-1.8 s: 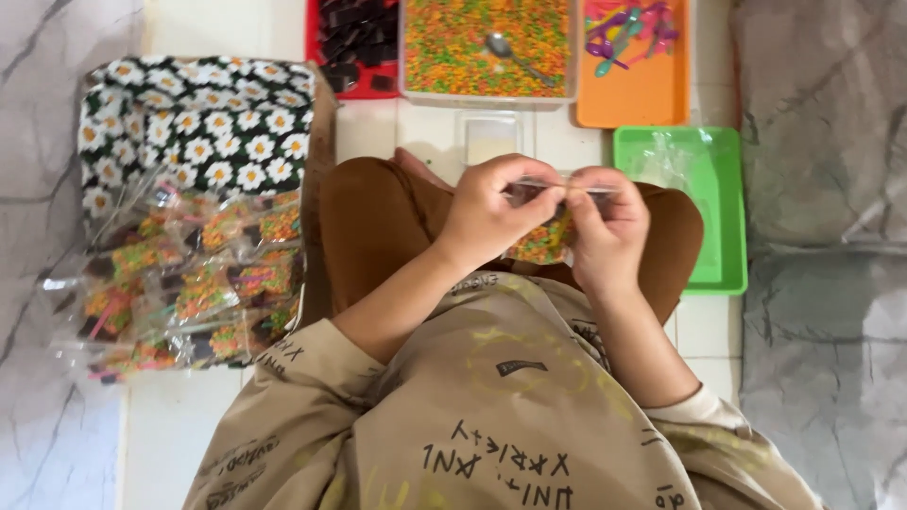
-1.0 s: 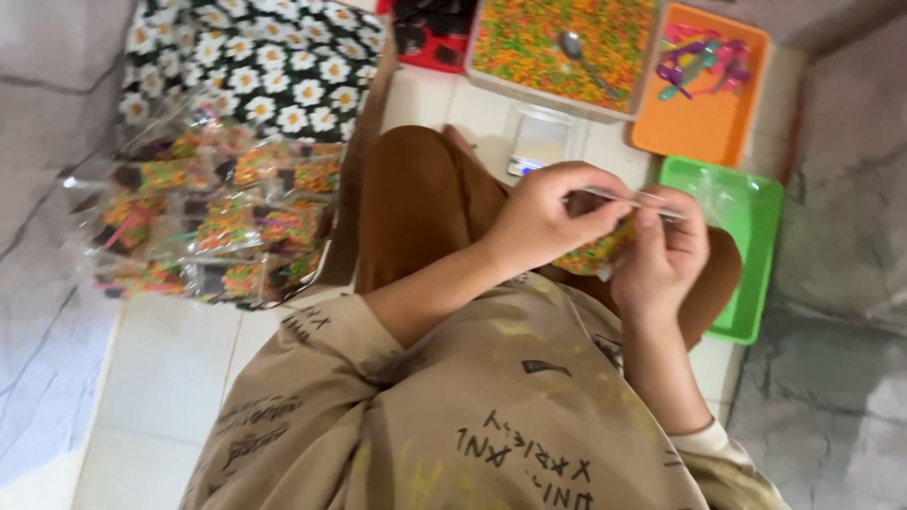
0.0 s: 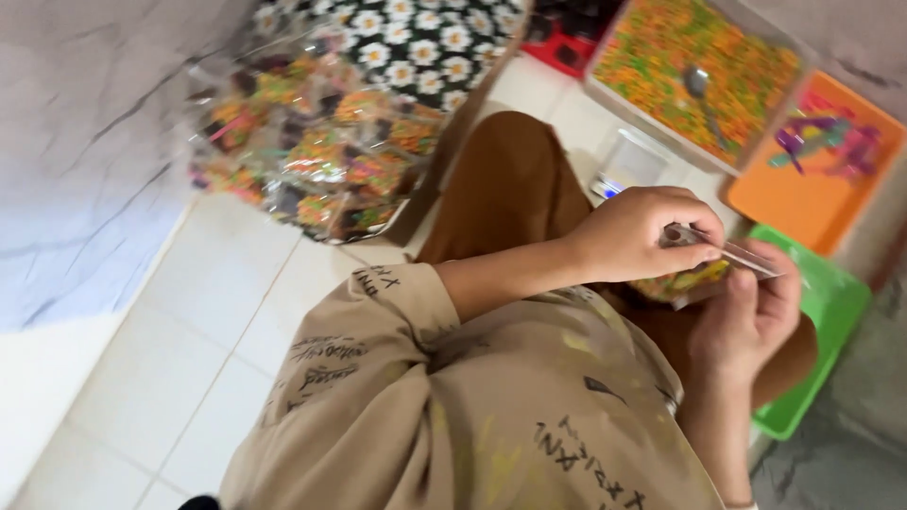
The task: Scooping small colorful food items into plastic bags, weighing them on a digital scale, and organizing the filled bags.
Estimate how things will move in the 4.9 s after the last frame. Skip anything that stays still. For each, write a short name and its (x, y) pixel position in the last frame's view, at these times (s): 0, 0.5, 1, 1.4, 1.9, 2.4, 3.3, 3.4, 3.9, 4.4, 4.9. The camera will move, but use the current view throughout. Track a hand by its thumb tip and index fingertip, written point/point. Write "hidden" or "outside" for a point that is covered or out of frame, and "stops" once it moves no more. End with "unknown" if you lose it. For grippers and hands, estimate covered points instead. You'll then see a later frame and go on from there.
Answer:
clear bag of colorful cereal with yellow spoon: (694, 272) (330, 54) (292, 109) stops
clear zip bag for cereal and teal spoon: hidden hidden hidden hidden hidden (778, 395) (702, 226) (695, 225) (643, 233) (681, 273) (709, 259)
left hand: (702, 256)/(708, 247) (289, 62)/(285, 54) (496, 124)/(481, 93) (550, 148)/(537, 116) (560, 148)/(555, 122) (560, 147)/(552, 123) (708, 232)/(715, 227) (702, 237)/(695, 233) (708, 273)/(706, 266) (644, 291)/(738, 237) (657, 291)/(758, 217)
right hand: (740, 271)/(756, 251) (761, 306)/(777, 299) (756, 289)/(777, 281) (802, 351)/(771, 349) (748, 347)/(771, 355) (815, 397)/(823, 400) (712, 300)/(733, 289) (722, 290)/(732, 279) (675, 269)/(689, 255) (672, 289)/(703, 255) (700, 285)/(736, 249)

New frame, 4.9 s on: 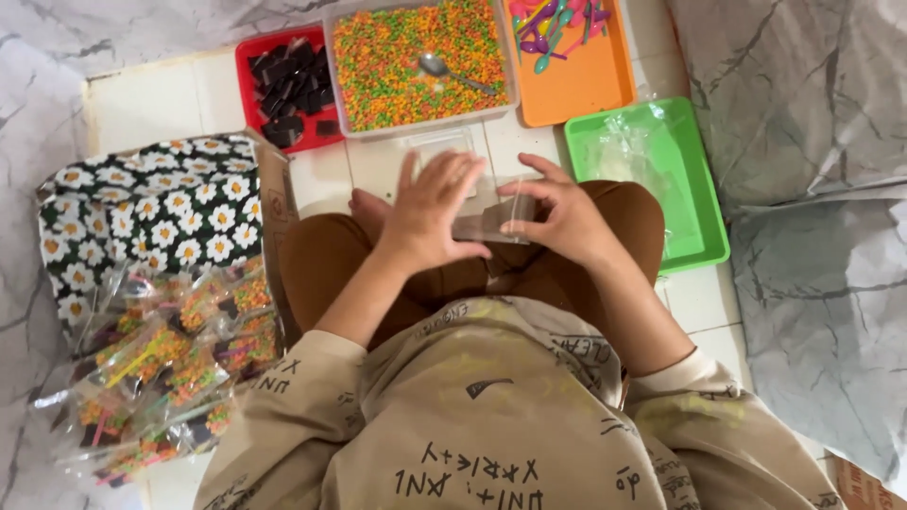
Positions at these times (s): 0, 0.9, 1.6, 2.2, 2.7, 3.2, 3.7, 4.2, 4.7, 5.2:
clear zip bag for cereal and teal spoon: (490, 210) (485, 61) (474, 80) (357, 84) (354, 68) (374, 68) (378, 75) (360, 72) (382, 78) (378, 79)
small teal plastic spoon: (547, 54) (538, 70) (498, 81) (360, 91) (357, 75) (359, 76) (360, 78) (362, 79) (371, 80) (379, 81)
metal spoon: (451, 74) (451, 74) (451, 74) (458, 104) (425, 73) (433, 48) (425, 24) (436, 109) (439, 35) (450, 19)
left hand: (488, 255)/(485, 159) (502, 82)/(485, 42) (502, 109)/(475, 62) (392, 86)/(338, 65) (382, 70)/(334, 51) (397, 78)/(353, 52) (402, 82)/(355, 57) (388, 77)/(338, 57) (404, 88)/(356, 62) (404, 88)/(358, 64)
right hand: (501, 233)/(500, 187) (555, 62)/(545, 59) (522, 67)/(515, 61) (487, 117)/(495, 112) (441, 57)/(433, 61) (456, 27)/(451, 35) (461, 0)/(454, 6) (453, 97)/(448, 102) (469, 8)/(463, 17) (483, 8)/(478, 10)

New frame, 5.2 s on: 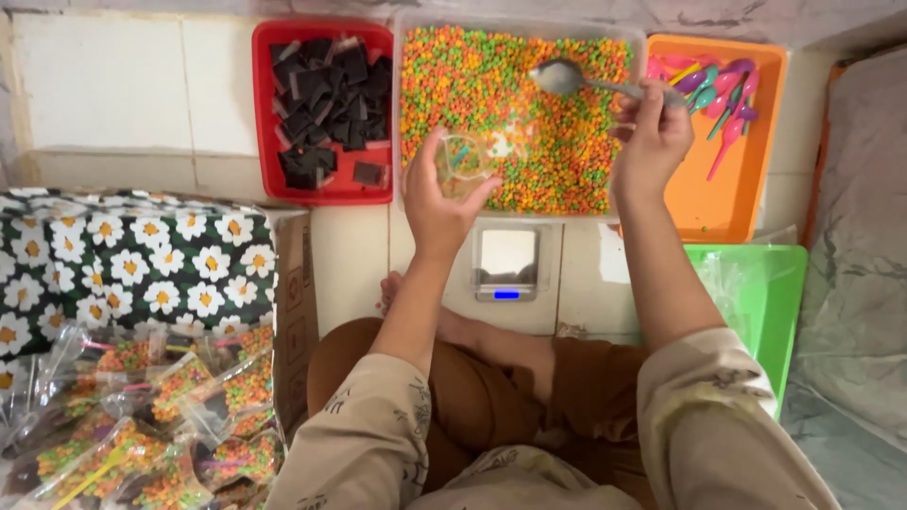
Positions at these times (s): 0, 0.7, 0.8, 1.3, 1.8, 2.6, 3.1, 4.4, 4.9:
clear zip bag for cereal and teal spoon: (465, 162) (466, 166) (468, 164) (465, 160) (484, 159) (456, 150) (483, 156) (473, 166) (476, 166)
metal spoon: (598, 84) (607, 104) (588, 123) (552, 136) (580, 122) (538, 144) (580, 119) (574, 134) (581, 133)
left hand: (499, 181)/(440, 131) (508, 187)/(444, 134) (509, 184)/(445, 132) (508, 178)/(445, 128) (520, 179)/(462, 122) (502, 164)/(427, 117) (520, 176)/(459, 121) (510, 184)/(450, 130) (511, 187)/(456, 130)
right hand: (656, 88)/(645, 83) (616, 123)/(613, 111) (604, 135)/(597, 123) (585, 131)/(573, 130) (654, 104)/(635, 111) (571, 137)/(560, 137) (651, 96)/(637, 103) (645, 116)/(630, 123) (654, 143)/(637, 134)

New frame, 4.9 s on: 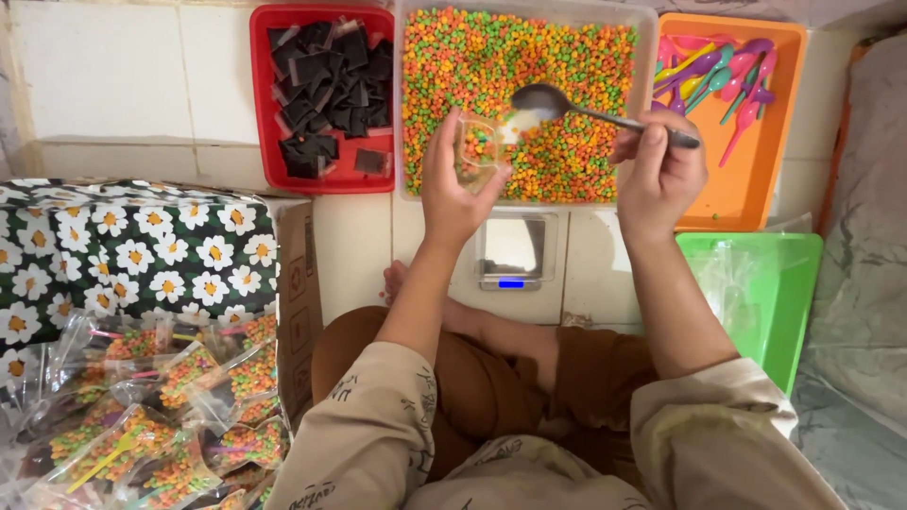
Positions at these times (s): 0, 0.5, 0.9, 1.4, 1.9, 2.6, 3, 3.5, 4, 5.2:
clear zip bag for cereal and teal spoon: (478, 149) (494, 274) (551, 438) outside (512, 305) (502, 229) (502, 229) (502, 229) (502, 229) (491, 183)
small teal plastic spoon: hidden (507, 288) (505, 300) (502, 313) (500, 324) (483, 219) hidden hidden hidden hidden
metal spoon: (587, 113) (557, 109) stops
left hand: (514, 170)/(457, 110) (478, 288)/(516, 193) outside/(589, 455) outside (479, 316)/(467, 304) (466, 225)/(412, 200) (426, 422)/(384, 393) (419, 425)/(353, 400) (458, 274)/(428, 265) (388, 195)/(384, 188)
right hand: (662, 123)/(644, 114) (609, 205)/(617, 176) (607, 463)/(610, 444) outside (682, 492)/(707, 493) (667, 481)/(689, 464) (703, 453)/(763, 442) (743, 421)/(763, 405) (749, 410)/(774, 393) (435, 262)/(471, 200)

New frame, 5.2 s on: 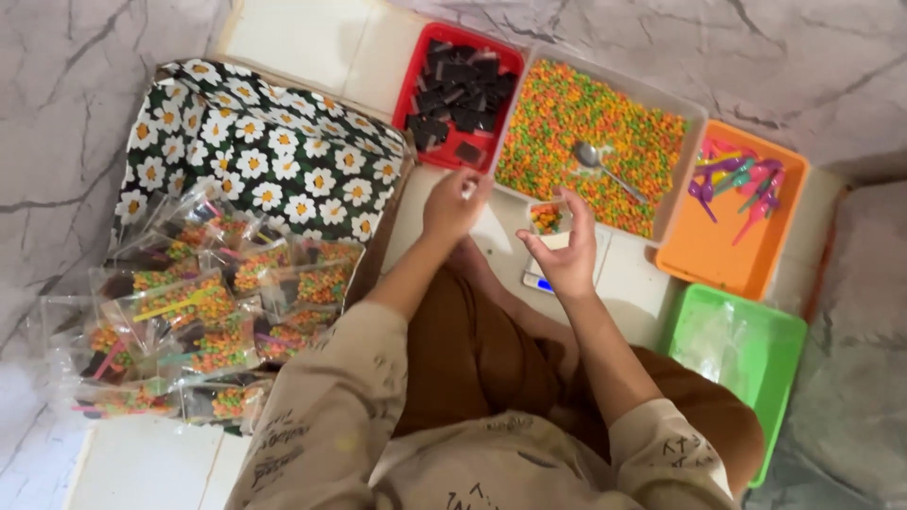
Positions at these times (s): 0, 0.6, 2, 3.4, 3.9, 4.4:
clear zip bag for cereal and teal spoon: (548, 218) (547, 204) (571, 190) (588, 368) (613, 436) (629, 459)
dark chocolate sachet: hidden hidden (467, 108) (606, 385) outside outside
left hand: (491, 182)/(482, 184) (459, 107)/(452, 78) (476, 121)/(468, 116) (617, 382)/(610, 364) outside outside
right hand: (514, 235)/(561, 189) (520, 202)/(559, 159) (542, 187)/(601, 139) (551, 418)/(657, 390) (687, 495)/(700, 483) outside

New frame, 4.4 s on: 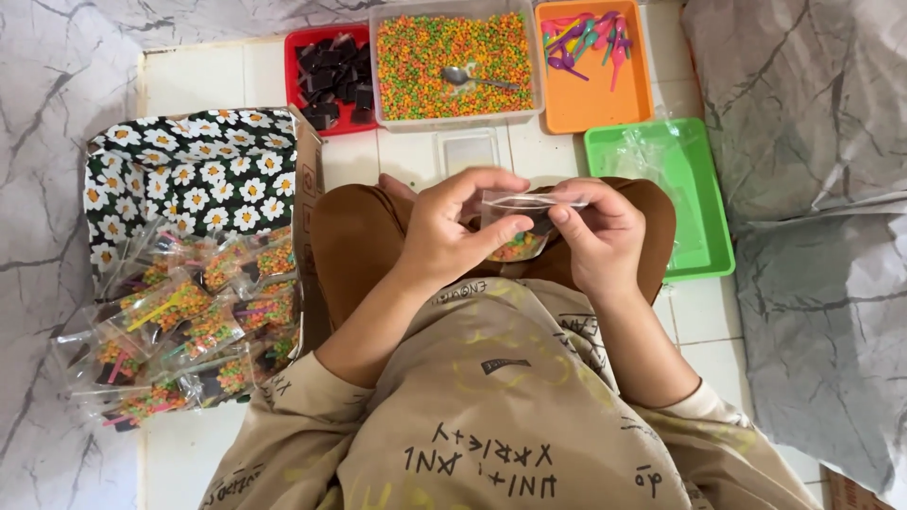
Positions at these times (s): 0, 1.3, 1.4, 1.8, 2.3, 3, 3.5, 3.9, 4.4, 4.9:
clear zip bag for cereal and teal spoon: (517, 228) (522, 234) (520, 234) (519, 240) (521, 238) (480, 264) (120, 282) (149, 299) (149, 299) hidden
dark chocolate sachet: (527, 222) (528, 227) (528, 227) (524, 230) (525, 228) (489, 261) hidden hidden hidden hidden
left hand: (528, 224)/(522, 184) (535, 224)/(534, 205) (530, 227)/(531, 205) (526, 225)/(529, 210) (529, 223)/(530, 212) (468, 263)/(467, 257) (118, 291)/(112, 286) (147, 299)/(126, 304) (392, 210)/(359, 179) (398, 201)/(378, 178)
right hand: (551, 209)/(556, 198) (543, 217)/(546, 205) (544, 216)/(546, 205) (537, 221)/(543, 210) (540, 217)/(546, 211) (517, 251)/(513, 239) (614, 195)/(621, 179) (618, 189)/(624, 175) (616, 196)/(626, 178) (669, 254)/(676, 250)

